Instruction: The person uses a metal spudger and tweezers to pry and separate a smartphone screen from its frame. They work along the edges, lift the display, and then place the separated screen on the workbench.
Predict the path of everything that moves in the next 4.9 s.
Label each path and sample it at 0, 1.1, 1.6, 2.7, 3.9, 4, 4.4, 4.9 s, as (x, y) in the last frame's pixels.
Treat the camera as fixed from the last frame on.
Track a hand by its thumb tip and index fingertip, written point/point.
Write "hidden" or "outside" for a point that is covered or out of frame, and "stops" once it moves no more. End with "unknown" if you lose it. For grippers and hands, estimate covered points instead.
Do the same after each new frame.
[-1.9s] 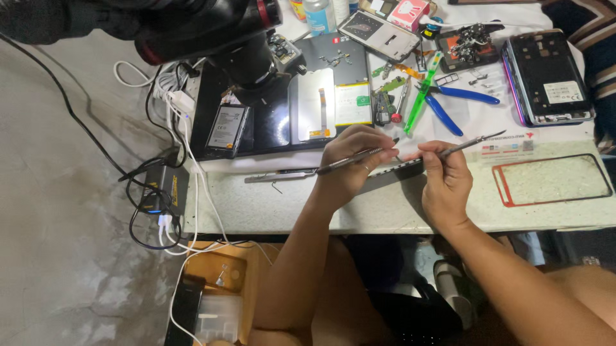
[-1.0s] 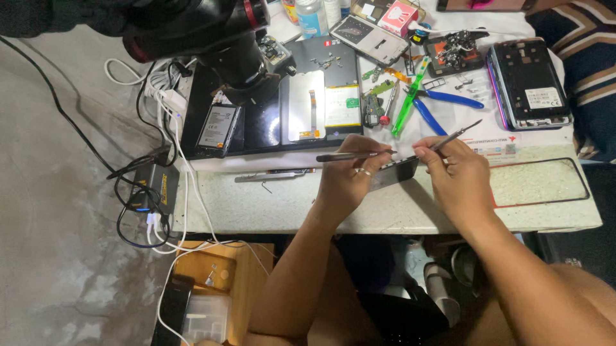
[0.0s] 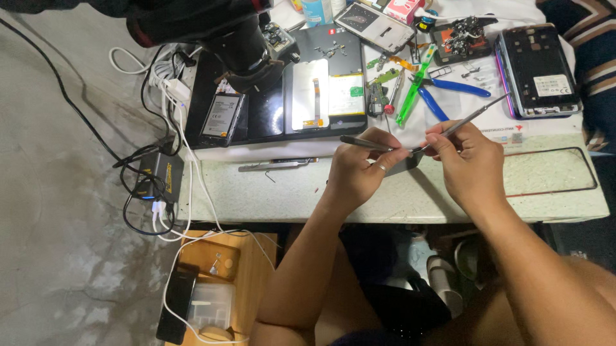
metal tweezers: (373, 145) (381, 149) (377, 144) (368, 149) (365, 157) (365, 159) (366, 154) (364, 147)
metal spudger: (462, 123) (463, 125) (459, 140) (443, 138) (437, 138) (437, 139) (443, 138) (435, 145)
left hand: (403, 154)/(395, 146) (411, 156)/(404, 150) (405, 152)/(399, 148) (396, 153)/(387, 150) (391, 157)/(383, 155) (389, 159)/(382, 156) (391, 157)/(383, 154) (392, 151)/(382, 151)
right hand: (431, 136)/(431, 132) (434, 139)/(433, 136) (427, 149)/(427, 144) (415, 145)/(418, 140) (407, 146)/(410, 141) (407, 147)/(410, 143) (413, 146)/(414, 143) (407, 153)/(410, 147)

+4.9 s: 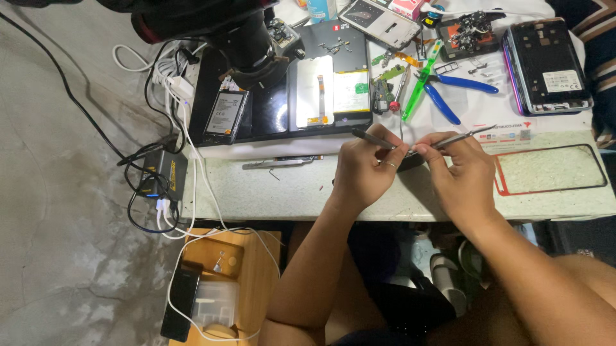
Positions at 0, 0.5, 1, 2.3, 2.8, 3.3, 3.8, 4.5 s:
metal tweezers: (377, 141) (378, 167) (376, 163) (366, 166) (368, 171) (364, 168) (360, 178) (360, 166)
metal spudger: (452, 139) (444, 143) (448, 142) (440, 144) (443, 149) (448, 149) (445, 148) (443, 149)
black smartphone: (405, 162) (403, 163) (406, 164) (395, 170) stops
left hand: (407, 146)/(396, 146) (399, 164)/(394, 161) (398, 161)/(394, 159) (388, 166)/(382, 162) (395, 173)/(387, 163) (393, 168)/(383, 165) (392, 175)/(383, 167) (389, 166)/(380, 162)
right hand: (422, 147)/(425, 142) (416, 148)/(420, 146) (418, 150)/(423, 147) (408, 154)/(413, 150) stops

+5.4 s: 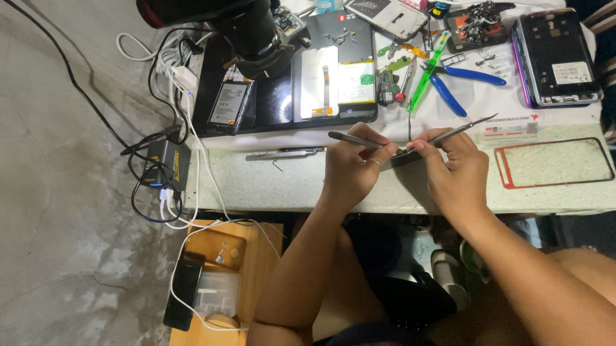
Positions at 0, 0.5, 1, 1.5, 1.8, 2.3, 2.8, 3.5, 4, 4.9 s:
metal tweezers: (361, 141) (365, 172) (360, 142) (363, 145) (364, 149) (369, 151) (365, 151) (363, 154) (362, 152) (367, 153)
metal spudger: (452, 133) (452, 133) (451, 134) (449, 137) (460, 131) (470, 131) (461, 133) (459, 126) (464, 131) (428, 140)
left hand: (395, 146)/(386, 145) (393, 162)/(385, 160) (391, 147)/(380, 146) (395, 150)/(383, 149) (396, 151)/(386, 151) (401, 154)/(390, 154) (396, 154)/(385, 153) stops
right hand: (419, 142)/(419, 141) (417, 143)/(416, 143) (418, 143)/(418, 144) (418, 148)/(418, 148) (423, 143)/(421, 144) (432, 143)/(427, 143) (423, 146)/(419, 144) (430, 140)/(422, 144) (451, 131)/(441, 124) (417, 147)/(417, 147)

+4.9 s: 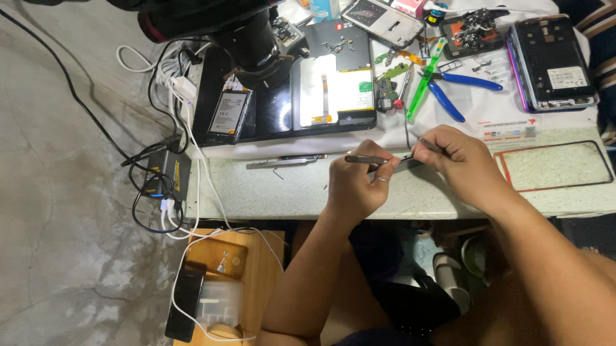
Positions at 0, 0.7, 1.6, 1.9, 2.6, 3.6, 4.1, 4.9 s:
metal spudger: (430, 145) (488, 110) (476, 159) (504, 157) (457, 218) (457, 191) (468, 203) (437, 208)
black smartphone: (404, 161) (411, 166) (403, 171) (404, 164) (418, 157) (420, 160) (420, 160) (416, 163)
right hand: (420, 152)/(419, 152) (468, 130)/(463, 134) (482, 163)/(474, 159) (482, 164)/(489, 157) (439, 233)/(433, 223) (438, 213)/(451, 213) (443, 204)/(443, 202) (421, 220)/(410, 215)

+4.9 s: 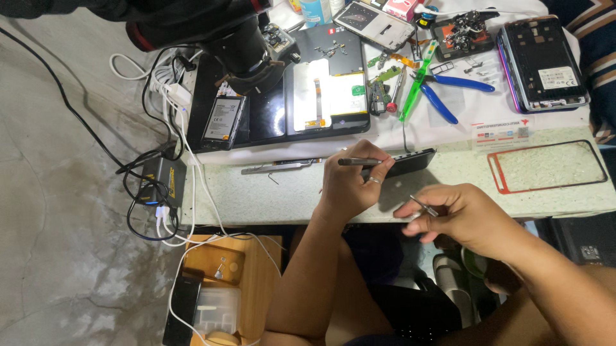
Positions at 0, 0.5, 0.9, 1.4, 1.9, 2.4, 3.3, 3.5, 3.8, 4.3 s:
metal tweezers: (363, 161) (360, 162) (358, 162) (356, 155) (352, 155) (357, 154) (342, 160) (345, 162) (354, 161) (352, 155)
metal spudger: (428, 210) (476, 168) (525, 124) (472, 92) (446, 116) (432, 131) (425, 138) (427, 136) (424, 137) (420, 138)
black smartphone: (404, 163) (402, 162) (398, 164) (394, 159) (388, 159) (392, 160) (384, 162) stops
left hand: (392, 160)/(382, 160) (388, 160)/(378, 160) (385, 161)/(375, 162) (382, 154)/(373, 155) (378, 153)/(368, 155) (384, 153)/(374, 153) (370, 157)/(361, 153) (374, 159)/(366, 154) (382, 159)/(373, 154) (375, 155)/(366, 150)
right hand: (412, 223)/(401, 217) (434, 173)/(415, 190) (523, 112)/(496, 132) (463, 91)/(458, 92) (419, 140)/(421, 130) (409, 149)/(411, 140) (405, 147)/(406, 141) (405, 147)/(407, 140) (402, 149)/(404, 142) (399, 150)/(400, 145)

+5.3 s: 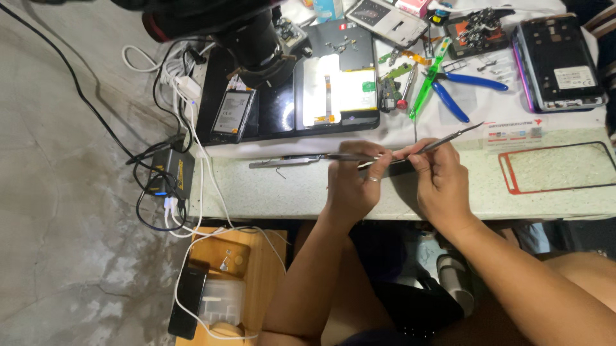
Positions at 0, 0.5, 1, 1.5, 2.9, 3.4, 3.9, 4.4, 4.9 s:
metal tweezers: (354, 157) (354, 174) (368, 178) (358, 147) (356, 144) (352, 167) (342, 195) (359, 204) (357, 176)
metal spudger: (441, 141) (440, 142) (440, 144) (443, 147) (428, 162) (425, 162) (421, 164) (427, 166) (423, 169)
black smartphone: (397, 167) (393, 169) (398, 168) (394, 172) (387, 175) (386, 180) (379, 178) (387, 181) (387, 181)
left hand: (387, 155)/(374, 147) (383, 167)/(370, 163) (389, 172)/(379, 166) (386, 155)/(372, 147) (382, 157)/(366, 145) (378, 170)/(366, 161) (369, 185)/(356, 182) (383, 191)/(373, 187) (378, 177)/(369, 171)
right hand: (415, 154)/(416, 150) (412, 156)/(412, 150) (413, 156)/(414, 153) (415, 159)/(415, 156) (402, 170)/(407, 170) (400, 170)/(401, 166) (398, 170)/(401, 166) (403, 173)/(403, 171) (399, 176)/(400, 174)

